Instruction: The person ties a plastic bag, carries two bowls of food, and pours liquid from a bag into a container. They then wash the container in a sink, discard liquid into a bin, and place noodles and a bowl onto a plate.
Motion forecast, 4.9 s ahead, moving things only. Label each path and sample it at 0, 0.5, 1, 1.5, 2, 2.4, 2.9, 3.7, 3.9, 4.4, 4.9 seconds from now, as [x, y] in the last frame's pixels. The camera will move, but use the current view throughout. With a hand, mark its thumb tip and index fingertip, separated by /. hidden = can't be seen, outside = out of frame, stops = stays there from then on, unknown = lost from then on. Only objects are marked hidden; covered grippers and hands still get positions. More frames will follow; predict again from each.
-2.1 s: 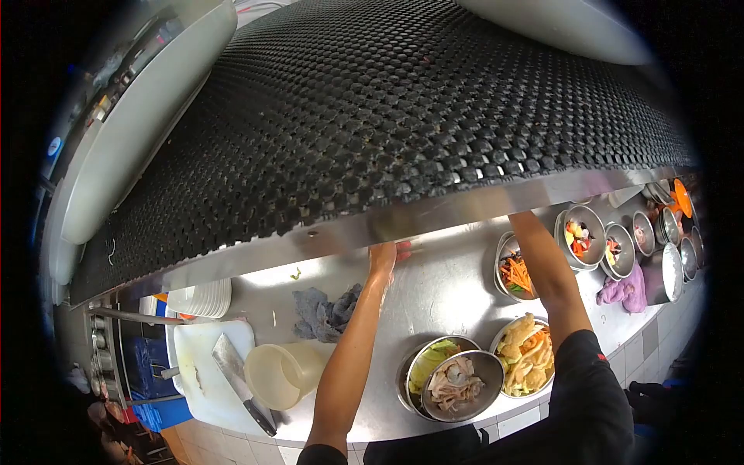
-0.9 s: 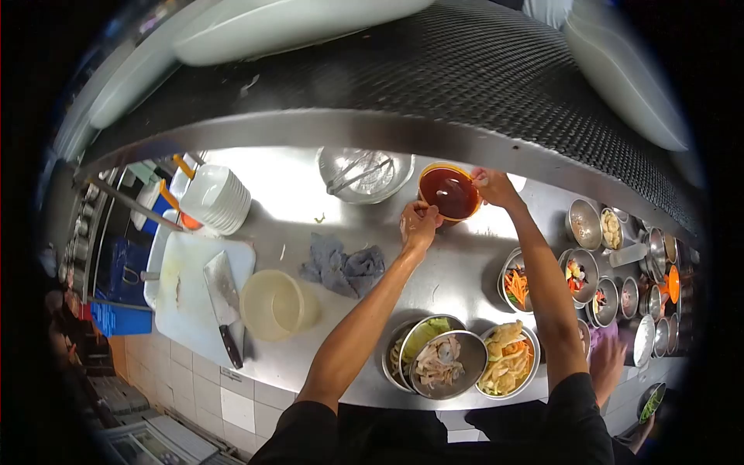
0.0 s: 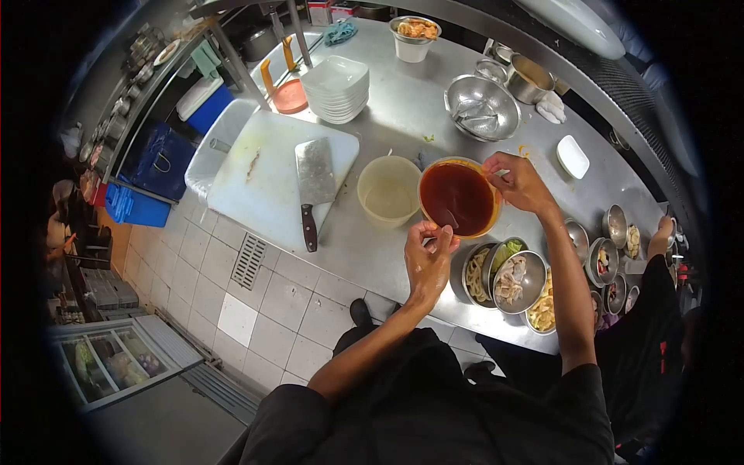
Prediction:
orange translucent plastic tub: [459, 198] [445, 193] [446, 195] [447, 194] [442, 185] [415, 180] [395, 181] [177, 139] [173, 136] hidden hidden
clear plastic measuring jug: [389, 191] [389, 191] [389, 191] [389, 191] [389, 191] [389, 191] [389, 191] [389, 191] [389, 191] [393, 191] [370, 173]
left hand: [451, 228]/[440, 226] [433, 221]/[427, 222] [432, 222]/[429, 224] [425, 218]/[424, 219] [410, 216]/[416, 210] [400, 218]/[407, 214] [382, 221]/[386, 217] [163, 164]/[158, 161] [163, 147]/[160, 152] [344, 158]/[350, 158] [289, 119]/[298, 123]
right hand: [492, 176]/[490, 172] [481, 161]/[478, 159] [477, 162]/[478, 161] [473, 157]/[471, 154] [444, 146]/[443, 140] [371, 149]/[365, 136] [362, 144]/[358, 128] [455, 204]/[456, 202] [445, 194]/[454, 186] [407, 206]/[418, 206] [392, 178]/[399, 182]

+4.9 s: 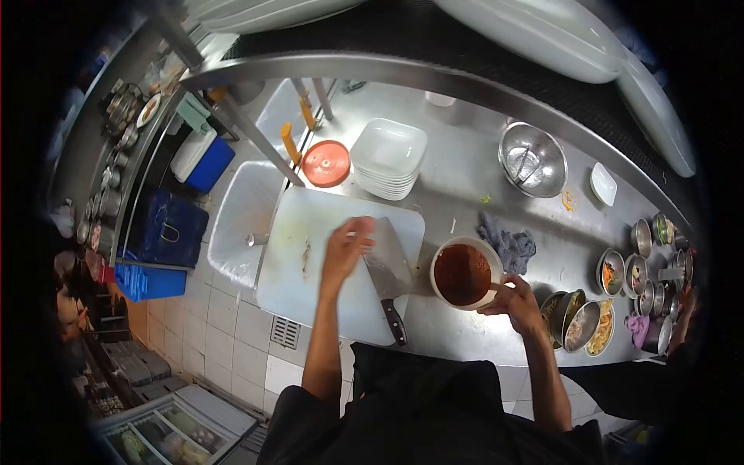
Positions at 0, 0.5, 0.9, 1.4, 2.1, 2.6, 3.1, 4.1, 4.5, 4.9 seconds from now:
clear plastic measuring jug: [465, 273] [331, 187] [315, 148] [317, 141] stops
grey-blue cloth: [509, 243] [509, 243] [509, 243] [509, 243] [566, 216] [565, 205] [564, 195] [507, 271] stops
small white square dish: [602, 184] [602, 184] [602, 184] [602, 184] [602, 184] [602, 184] [602, 184] [602, 184] [593, 206] [578, 235]
small steel bowl: [660, 298] [660, 298] [660, 298] [660, 298] [660, 298] [660, 298] [660, 298] [664, 302] [665, 293] [621, 238]
red onion slices: hidden hidden hidden hidden hidden hidden hidden [664, 303] [666, 295] [632, 237]
left hand: [367, 226]/[372, 225] [252, 273]/[265, 271] [230, 298]/[241, 294] [263, 269]/[271, 265] [478, 270]/[475, 272] [484, 289]/[480, 294] [477, 297]/[475, 295] [600, 196]/[587, 188] [586, 185]/[582, 186] [552, 237]/[546, 236]
right hand: [496, 283]/[498, 282] [356, 201]/[353, 200] [313, 161]/[317, 159] [320, 167]/[325, 169] [581, 197]/[582, 192] [564, 217]/[564, 200] [552, 200]/[558, 187] [658, 307]/[654, 308] [662, 301]/[659, 304] [637, 251]/[636, 249]

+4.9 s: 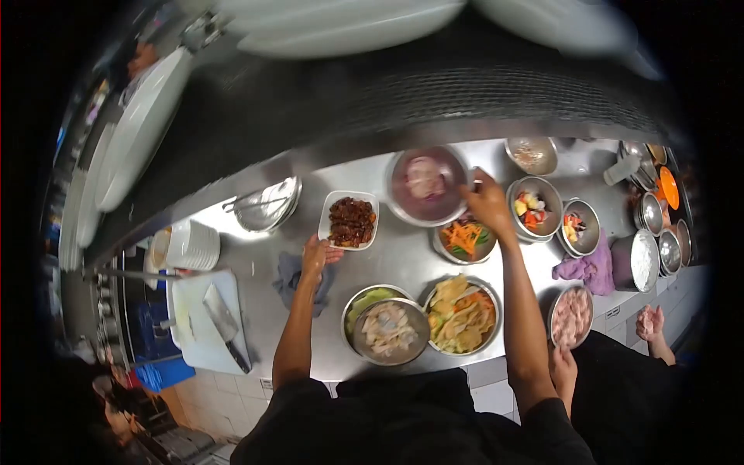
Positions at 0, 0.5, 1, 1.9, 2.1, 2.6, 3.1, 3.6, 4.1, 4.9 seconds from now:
small white square dish: [350, 221] [260, 292] [260, 292] [260, 292] [260, 292] [315, 268] [317, 421] outside [622, 431] [712, 329]
small steel bowl: [428, 185] [295, 254] [284, 222] [255, 230] [288, 236] [378, 366] outside [611, 449] [702, 321] hidden
red onion slices: [425, 178] [262, 265] [285, 277] [261, 296] [261, 296] [320, 274] [312, 409] outside [619, 435] [708, 331]
left hand: [328, 237]/[330, 236] [279, 252]/[282, 241] [267, 235]/[258, 212] [228, 240]/[234, 226] [243, 247]/[267, 237] [305, 267]/[313, 267] [275, 384]/[282, 379] outside [614, 424]/[613, 423] [705, 320]/[703, 321]
right hand: [464, 188]/[466, 184] [283, 254]/[281, 239] [298, 262]/[293, 251] [300, 253]/[306, 235] [293, 253]/[302, 243] [404, 398]/[405, 385] outside [602, 462]/[605, 456] [703, 344]/[702, 337] [723, 327]/[720, 326]

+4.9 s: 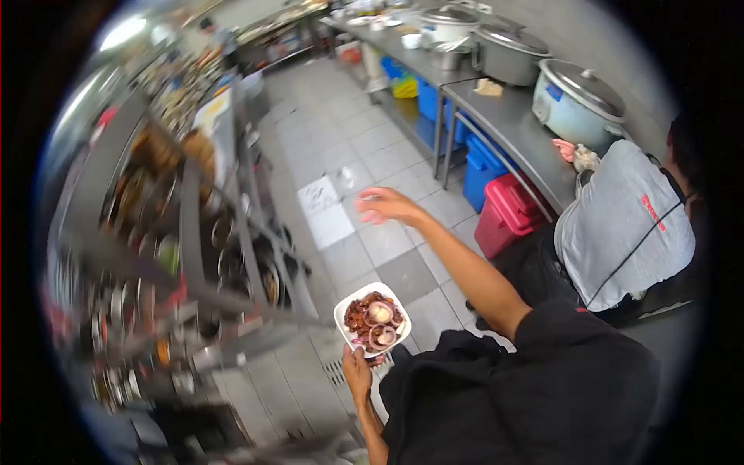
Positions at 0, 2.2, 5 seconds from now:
small white square dish: [372, 320] [348, 4] hidden

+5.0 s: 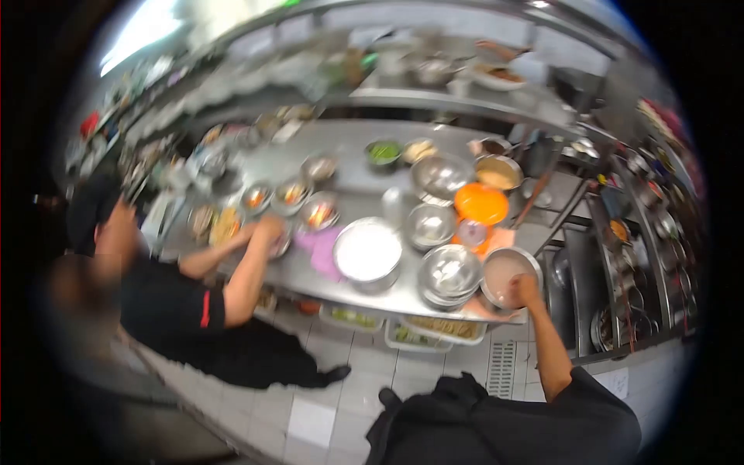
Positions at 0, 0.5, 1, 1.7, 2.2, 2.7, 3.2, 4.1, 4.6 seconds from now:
large bowl of vegetables and fried pieces: [226, 224] [226, 224] [226, 224] [226, 224] [226, 224] [226, 224] [219, 222] [238, 144] [175, 164]
stack of steel bowls with seafood, lettuce and noodles: [202, 221] [202, 221] [202, 221] [202, 221] [202, 221] [202, 221] [198, 218] [200, 194] [174, 200]
left hand: [375, 460]/[379, 458] [290, 386]/[290, 381] [321, 409]/[320, 406] [185, 417]/[186, 415] [162, 321]/[166, 317] [158, 284]/[163, 281] [193, 231]/[195, 231] [206, 209]/[209, 211] [162, 268]/[165, 268]
right hand: [507, 286]/[511, 288] [507, 286]/[511, 288] [513, 284]/[518, 284] [378, 370]/[380, 360] [284, 425]/[288, 423] [205, 256]/[226, 258] [222, 239]/[237, 242] [246, 147]/[254, 149] [163, 242]/[165, 238]

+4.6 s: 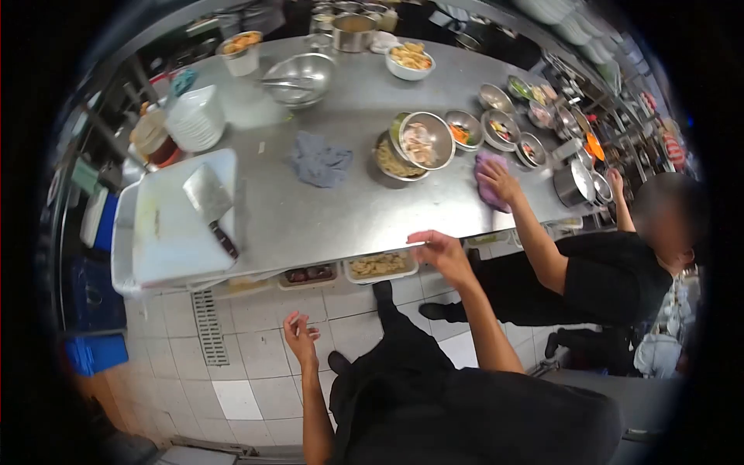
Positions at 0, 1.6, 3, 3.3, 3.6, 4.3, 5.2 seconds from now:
clear plastic noodle bin: [248, 285] [242, 300] [232, 305] [232, 305] [232, 305] [232, 305] [240, 303]
block of dried rice noodles: hidden [256, 297] [269, 318] [281, 322] [279, 323] [257, 313] [248, 298]
block of dried rice noodles: hidden hidden [244, 296] [238, 307] [241, 316] [214, 327] [184, 375]
left hand: [302, 316]/[297, 311] [238, 294]/[233, 292] [255, 296]/[253, 297] [247, 322]/[245, 321] [250, 333]/[247, 333] [212, 341]/[211, 338] [191, 395]/[190, 389]
right hand: [417, 252]/[410, 240] [262, 285]/[266, 285] [296, 307]/[291, 305] [284, 324]/[285, 322] [282, 321]/[285, 318] [260, 309]/[262, 308] [255, 280]/[261, 274]

